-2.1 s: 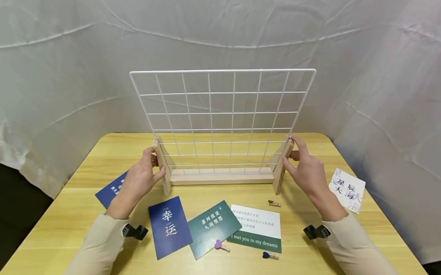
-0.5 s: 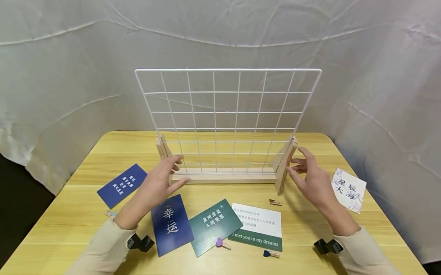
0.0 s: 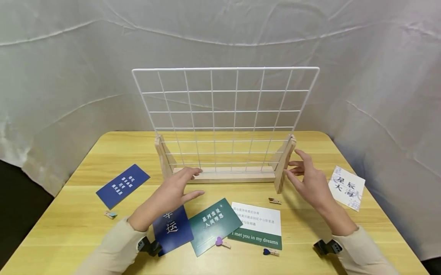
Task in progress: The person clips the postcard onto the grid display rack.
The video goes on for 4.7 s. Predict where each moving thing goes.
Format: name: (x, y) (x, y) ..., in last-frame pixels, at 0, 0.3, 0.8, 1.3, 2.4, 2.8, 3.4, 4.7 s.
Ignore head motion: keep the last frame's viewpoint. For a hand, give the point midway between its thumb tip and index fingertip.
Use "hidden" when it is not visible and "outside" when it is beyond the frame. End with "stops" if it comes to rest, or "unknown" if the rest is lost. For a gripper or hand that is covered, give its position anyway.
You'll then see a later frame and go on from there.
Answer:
wooden clip with red heart: (275, 201) (275, 201) (275, 201) (275, 201) (273, 201) (273, 202) (273, 201) (278, 189)
left hand: (204, 182) (211, 189) (224, 200) (228, 191) (247, 208) (247, 211) (248, 213) (251, 198)
right hand: (292, 162) (292, 166) (280, 180) (274, 191) (273, 200) (273, 202) (273, 201) (274, 192)

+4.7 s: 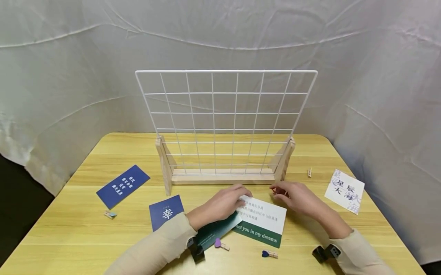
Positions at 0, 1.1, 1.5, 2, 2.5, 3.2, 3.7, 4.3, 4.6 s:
white postcard with green stripe: (260, 220) (259, 206) (259, 201) (257, 194) (253, 184) (253, 173) (254, 167) (260, 160) (261, 156)
wooden clip with red heart: (277, 191) (281, 187) (281, 184) (286, 182) (286, 176) (288, 161) (291, 148) (288, 139) (285, 132)
left hand: (250, 200) (247, 188) (247, 187) (243, 181) (238, 173) (237, 160) (239, 155) (243, 148) (245, 143)
right hand: (273, 194) (280, 188) (282, 185) (282, 182) (283, 178) (288, 163) (292, 147) (289, 137) (288, 129)

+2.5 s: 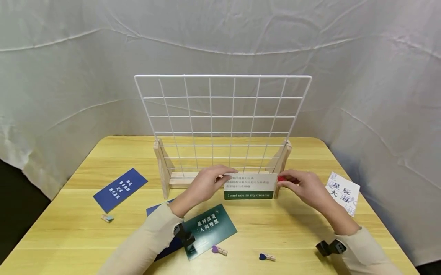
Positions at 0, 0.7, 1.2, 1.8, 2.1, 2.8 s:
white postcard with green stripe: (250, 186) (250, 175) (251, 169) (257, 163) (258, 159) (261, 144)
wooden clip with red heart: (283, 179) (285, 163) (287, 151) (284, 142) (281, 135) (281, 119)
left hand: (236, 175) (235, 163) (236, 158) (241, 150) (242, 146) (245, 130)
right hand: (280, 181) (285, 165) (288, 150) (285, 139) (284, 132) (282, 114)

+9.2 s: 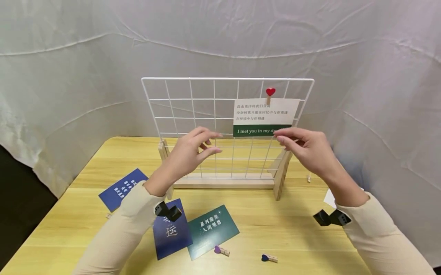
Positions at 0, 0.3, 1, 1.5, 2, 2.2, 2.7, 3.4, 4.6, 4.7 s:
wooden clip with dark blue heart: (269, 258) (269, 258) (269, 258) (269, 258) (269, 258) (269, 258) (269, 258) (269, 258) (263, 248) (263, 248)
left hand: (222, 145) (220, 161) (214, 185) (212, 197) (212, 210) (212, 212) (211, 217) (211, 220) (208, 222) (208, 222)
right hand: (278, 137) (277, 150) (257, 185) (254, 204) (258, 223) (259, 229) (261, 243) (261, 253) (259, 246) (259, 246)

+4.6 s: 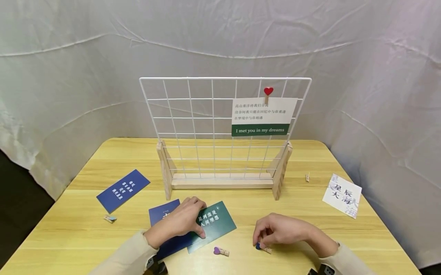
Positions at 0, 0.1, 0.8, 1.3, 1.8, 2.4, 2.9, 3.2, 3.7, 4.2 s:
dark green postcard: (209, 226) (209, 226) (210, 225) (212, 223) (214, 218) (213, 213) (212, 210) (210, 205) (206, 195) (201, 185)
wooden clip with dark blue heart: (262, 247) (262, 248) (262, 247) (261, 245) (260, 243) (258, 233) (256, 227) (257, 225) (255, 214) (250, 201)
left hand: (208, 222) (207, 222) (205, 222) (210, 217) (214, 210) (208, 201) (208, 199) (205, 195) (199, 187) (193, 174)
right hand: (258, 245) (258, 245) (258, 245) (259, 244) (258, 241) (254, 232) (254, 228) (255, 225) (252, 213) (248, 200)

